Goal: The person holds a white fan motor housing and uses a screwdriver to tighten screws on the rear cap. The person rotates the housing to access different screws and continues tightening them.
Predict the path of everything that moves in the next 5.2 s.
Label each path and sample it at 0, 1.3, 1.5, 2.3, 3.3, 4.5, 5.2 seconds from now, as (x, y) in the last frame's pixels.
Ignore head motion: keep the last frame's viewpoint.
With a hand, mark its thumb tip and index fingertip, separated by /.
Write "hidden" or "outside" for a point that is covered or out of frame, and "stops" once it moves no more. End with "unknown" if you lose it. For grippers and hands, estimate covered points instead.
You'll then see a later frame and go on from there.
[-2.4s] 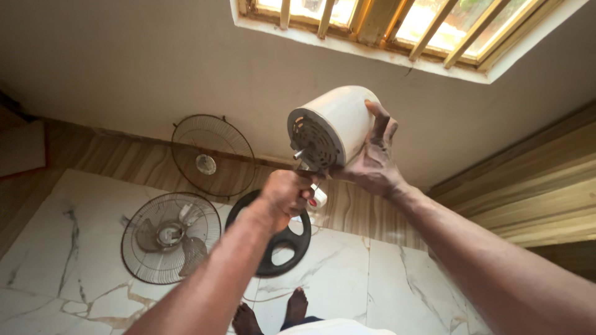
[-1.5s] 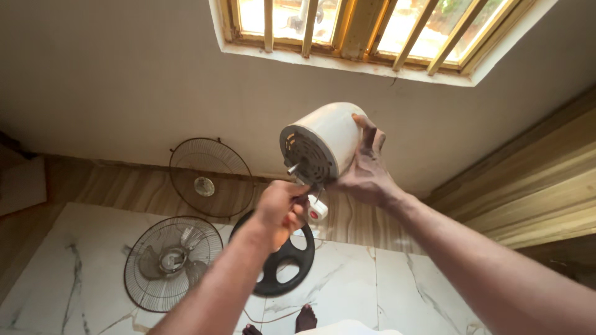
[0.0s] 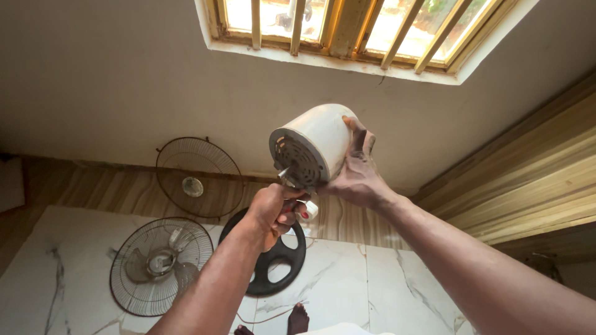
left hand: (299, 191)/(305, 198) (294, 195)/(296, 203) (296, 197)/(299, 200) (292, 207)/(292, 206) (297, 196)/(293, 211) (285, 200)/(294, 213) (283, 203)/(294, 203)

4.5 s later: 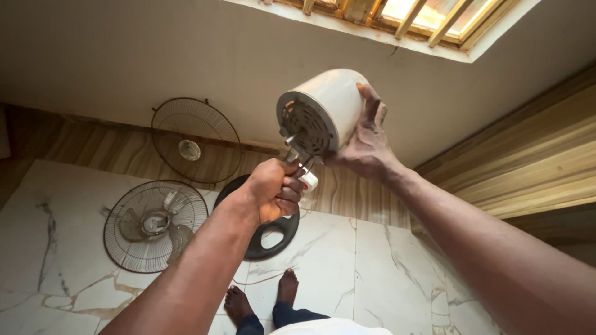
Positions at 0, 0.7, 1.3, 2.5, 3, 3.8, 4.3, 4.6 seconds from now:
white fan motor housing: (321, 112) (324, 109) (328, 106) (331, 107) (320, 108) (332, 119) (332, 121) (334, 124)
red-handled screwdriver: (299, 173) (301, 172) (262, 126) hidden hidden (269, 125) (289, 112) (294, 112)
left hand: (294, 165)/(303, 178) (291, 168)/(303, 169) (290, 118)/(279, 111) (346, 143)/(282, 87) (334, 143)/(273, 91) (277, 125)/(285, 111) (287, 115)/(296, 103) (299, 102)/(304, 97)
right hand: (326, 156)/(368, 86) (325, 161)/(360, 80) (335, 146)/(365, 79) (362, 87)/(355, 91) (353, 88)/(350, 93) (340, 87)/(373, 85) (334, 90)/(374, 84) (323, 97)/(375, 88)

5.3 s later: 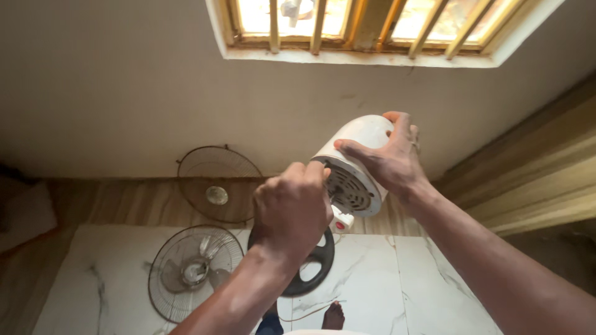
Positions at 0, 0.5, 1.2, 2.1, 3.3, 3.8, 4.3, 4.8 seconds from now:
white fan motor housing: (354, 165) (354, 169) (351, 167) (348, 164) (352, 168) (353, 164) (340, 165) (329, 179)
red-handled screwdriver: (310, 187) (307, 193) (311, 181) (311, 176) (300, 184) (299, 156) (305, 188) (287, 207)
left hand: (313, 177)/(306, 187) (320, 173)/(319, 185) (312, 178)/(309, 193) (319, 178)/(317, 196) (302, 181)/(305, 192) (306, 150)/(308, 163) (309, 185)/(317, 201) (296, 209)/(299, 212)
right hand: (337, 147)/(388, 119) (336, 148)/(387, 118) (338, 151)/(389, 120) (336, 152)/(386, 119) (349, 146)/(387, 128) (345, 142)/(356, 161) (324, 181)/(353, 137) (348, 210)/(306, 134)

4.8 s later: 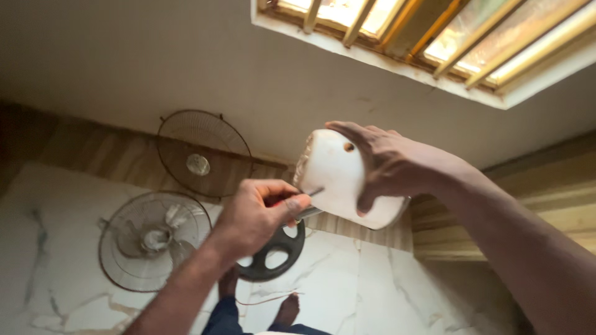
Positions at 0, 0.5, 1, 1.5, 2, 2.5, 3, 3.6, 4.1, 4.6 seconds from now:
white fan motor housing: (346, 177) (344, 173) (343, 174) (343, 176) (346, 179) (347, 176) (344, 175) (346, 179) (337, 186) (343, 178)
red-handled screwdriver: (296, 197) (279, 165) (279, 166) (295, 166) (291, 181) (302, 171) (292, 171) (296, 174) (288, 189) (297, 177)
left hand: (307, 201)/(306, 205) (289, 167)/(290, 161) (287, 168)/(287, 161) (291, 164)/(279, 170) (294, 169)/(288, 187) (303, 170)/(287, 182) (296, 178)/(286, 174) (297, 176)/(300, 177) (294, 177)/(299, 198) (288, 185)/(294, 181)
right hand: (362, 213)/(329, 125) (360, 216)/(338, 129) (358, 214)/(335, 132) (345, 218)/(340, 132) (350, 224)/(338, 134) (352, 218)/(336, 135) (351, 215)/(334, 135) (348, 219)/(334, 137) (359, 225)/(327, 145) (349, 226)/(333, 135)

